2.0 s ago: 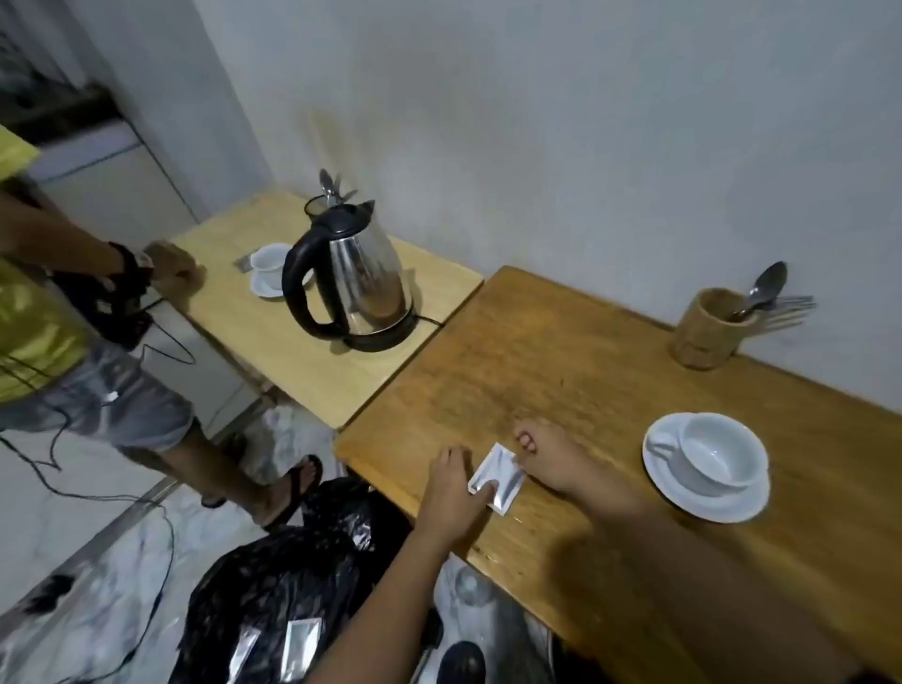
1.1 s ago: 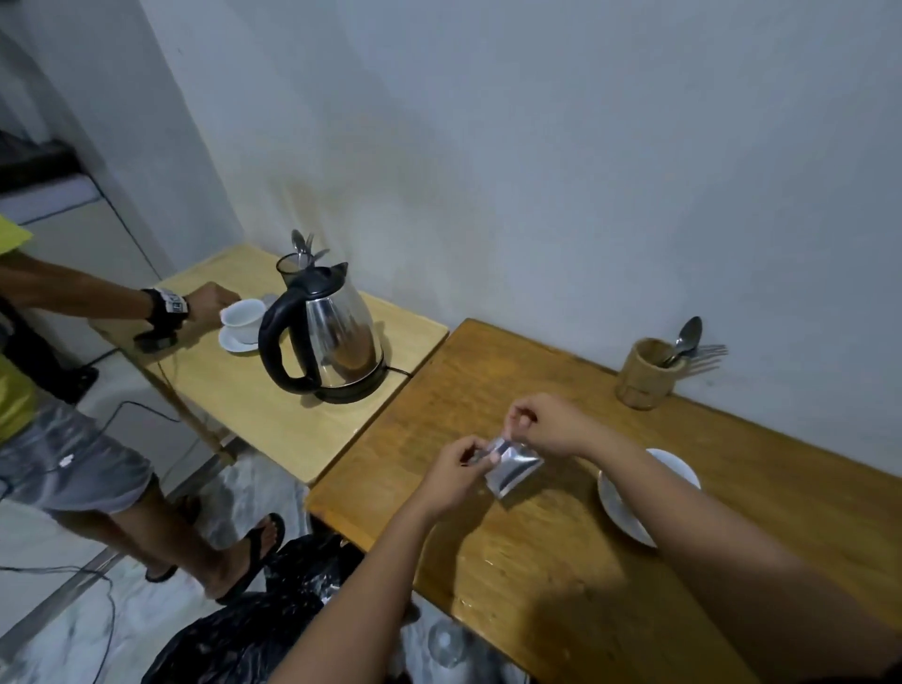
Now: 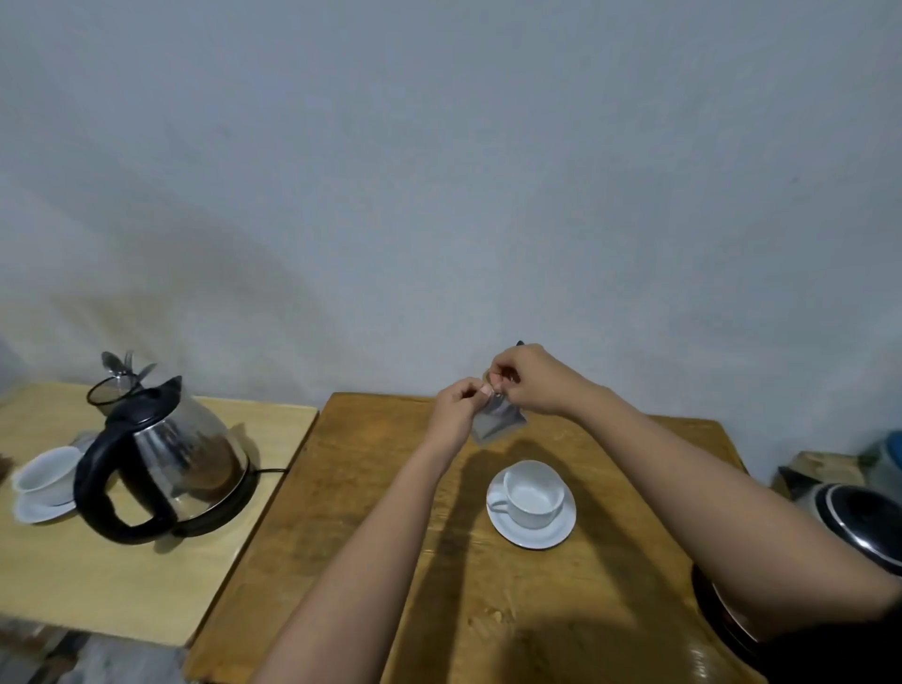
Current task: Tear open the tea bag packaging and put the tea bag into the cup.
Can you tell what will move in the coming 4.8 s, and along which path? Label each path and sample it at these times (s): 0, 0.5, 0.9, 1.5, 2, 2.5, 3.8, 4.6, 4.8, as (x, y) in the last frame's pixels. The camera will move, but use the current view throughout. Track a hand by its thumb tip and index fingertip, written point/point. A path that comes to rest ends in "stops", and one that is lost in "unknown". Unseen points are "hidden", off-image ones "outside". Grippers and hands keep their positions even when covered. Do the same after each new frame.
silver foil sachet: (498, 416) (459, 426) (461, 417) (453, 427) (421, 428) (373, 426) (477, 438) (561, 470) (557, 474)
left hand: (489, 389)/(495, 397) (460, 408)/(471, 399) (448, 386)/(460, 397) (453, 400)/(464, 403) (415, 400)/(422, 399) (361, 406)/(367, 404) (469, 419)/(473, 417) (552, 461)/(559, 444) (545, 462)/(550, 457)
right hand: (504, 385)/(498, 394) (465, 403)/(458, 407) (460, 381)/(454, 388) (457, 393)/(455, 400) (442, 408)/(439, 414) (444, 453)/(435, 455) (471, 453)/(469, 447) (568, 471)/(569, 464) (565, 468)/(560, 467)

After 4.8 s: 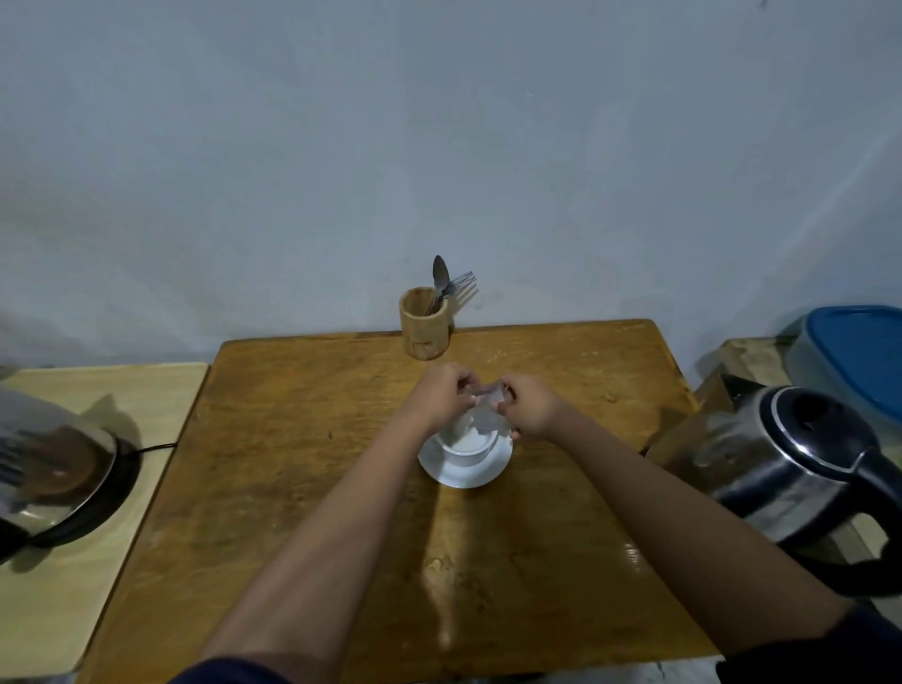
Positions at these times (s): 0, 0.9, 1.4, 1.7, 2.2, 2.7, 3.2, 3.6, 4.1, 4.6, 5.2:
silver foil sachet: (488, 409) (462, 411) (463, 412) (466, 411) (465, 412) (468, 411) (465, 410) (433, 396) (348, 518) (338, 556) (339, 556)
left hand: (474, 398)/(479, 391) (456, 410)/(449, 419) (456, 404)/(460, 401) (460, 401)/(464, 395) (456, 402)/(460, 394) (459, 405)/(461, 396) (453, 404)/(457, 396) (420, 400)/(423, 390) (324, 518)/(322, 503) (307, 557)/(313, 543) (310, 559)/(300, 521)
right hand: (496, 401)/(491, 402) (480, 397)/(477, 401) (476, 403)/(474, 402) (482, 398)/(481, 404) (478, 406)/(479, 411) (479, 404)/(481, 413) (480, 402)/(481, 415) (445, 397)/(447, 383) (355, 508)/(354, 491) (354, 541)/(343, 527) (364, 575)/(351, 544)

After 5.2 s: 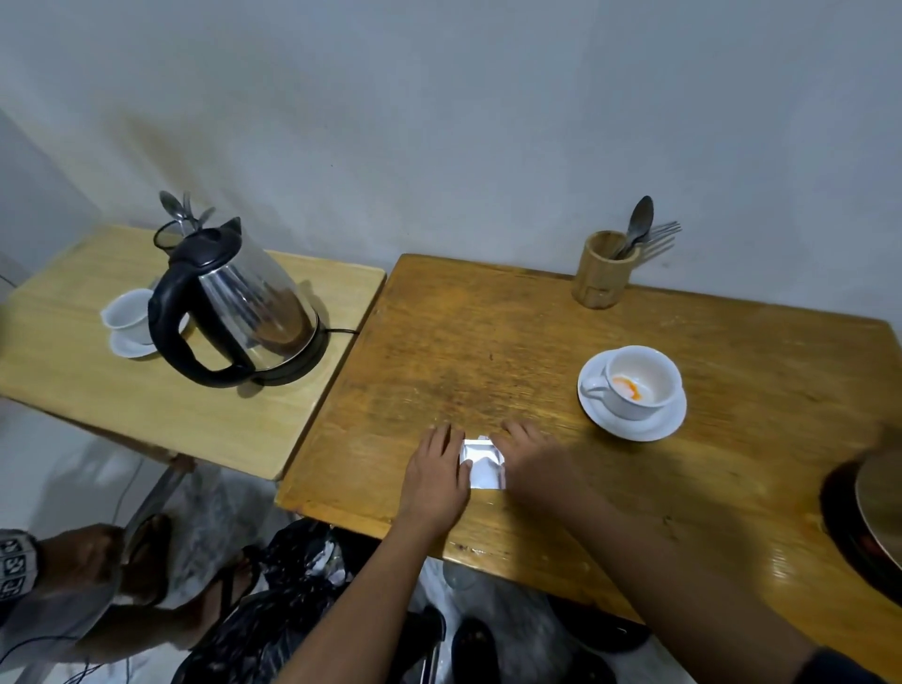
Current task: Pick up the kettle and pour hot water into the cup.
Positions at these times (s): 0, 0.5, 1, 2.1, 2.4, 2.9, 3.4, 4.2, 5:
silver foil sachet: (483, 464) (487, 461) (462, 443) stops
steel electric kettle with black handle: (879, 515) (879, 515) (879, 515) outside (900, 447) (757, 401) (745, 377) (756, 388) (758, 388)
left hand: (467, 456)/(459, 422) (475, 453)/(469, 433) (603, 369)/(595, 365) (602, 379)/(601, 375) (603, 387)/(604, 385) (604, 386)/(605, 384) (602, 381)/(608, 374) (595, 380)/(601, 370) (595, 375)/(597, 369)
right hand: (508, 486)/(500, 457) (548, 465)/(528, 427) outside outside outside (884, 282)/outside (814, 249)/(846, 291) (823, 261)/(848, 305) (811, 261)/(842, 303)

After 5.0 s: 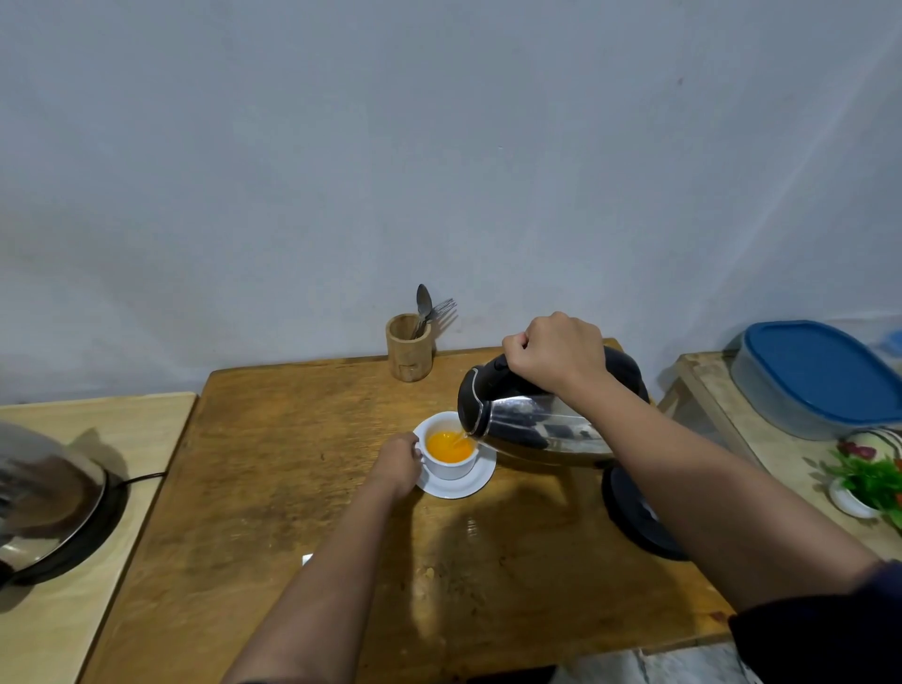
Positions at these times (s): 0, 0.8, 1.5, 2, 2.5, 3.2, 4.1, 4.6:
steel electric kettle with black handle: (547, 415) (548, 410) (547, 412) (546, 415) (546, 413) (544, 415) (594, 436) (684, 446)
right hand: (516, 331)/(539, 359) (519, 328)/(540, 356) (519, 329)/(539, 357) (514, 333)/(535, 361) (515, 330)/(535, 358) (512, 330)/(532, 358) (692, 361)/(677, 390) (826, 440)/(788, 459)

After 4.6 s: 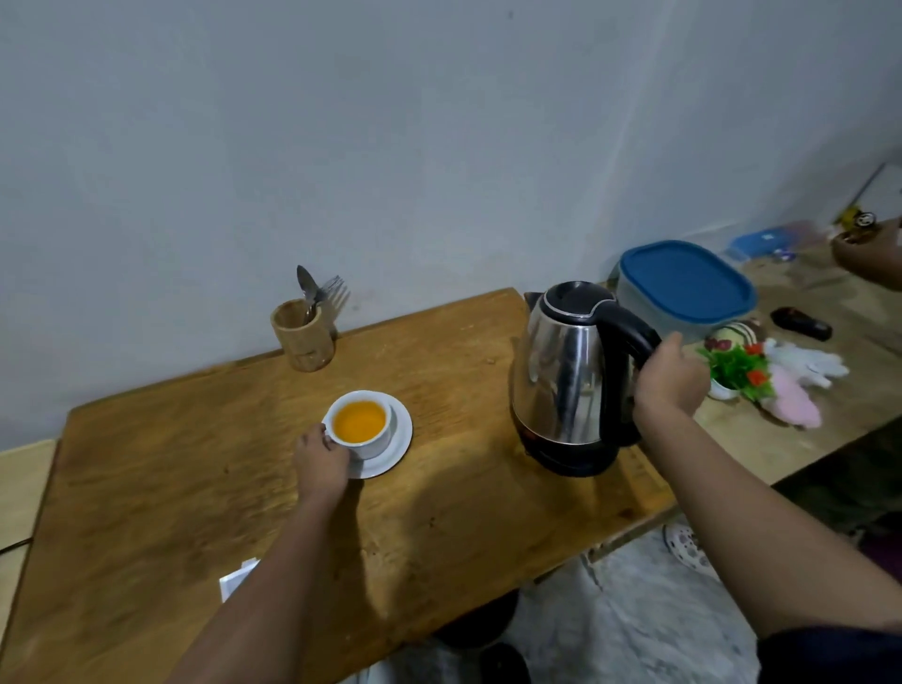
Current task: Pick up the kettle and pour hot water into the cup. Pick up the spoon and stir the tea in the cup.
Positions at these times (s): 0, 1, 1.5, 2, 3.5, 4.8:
steel electric kettle with black handle: (571, 374) (596, 395) (594, 397) (601, 382) stops
metal spoon: (310, 292) (310, 292) (310, 292) (310, 292) (300, 292) (367, 405)
right hand: (677, 341)/(652, 364) (715, 390)/(691, 402) (678, 360)/(673, 349) (430, 317)/(419, 321) (296, 311)/(301, 318) (374, 385)/(368, 395)

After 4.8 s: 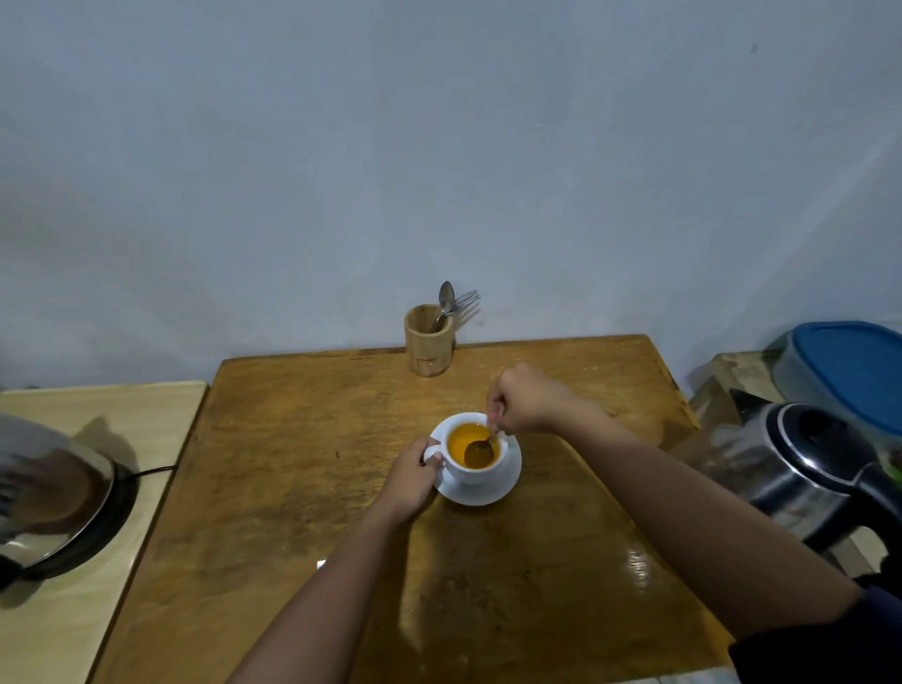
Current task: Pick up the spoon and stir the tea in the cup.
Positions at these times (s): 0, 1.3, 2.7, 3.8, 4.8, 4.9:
metal spoon: (492, 434) (485, 417) (477, 418) (480, 440) (487, 423) (487, 413)
right hand: (502, 415)/(493, 424) (482, 402)/(477, 405) (466, 405)/(462, 410) (472, 419)/(474, 429) (487, 407)/(486, 412) (493, 398)/(490, 403)

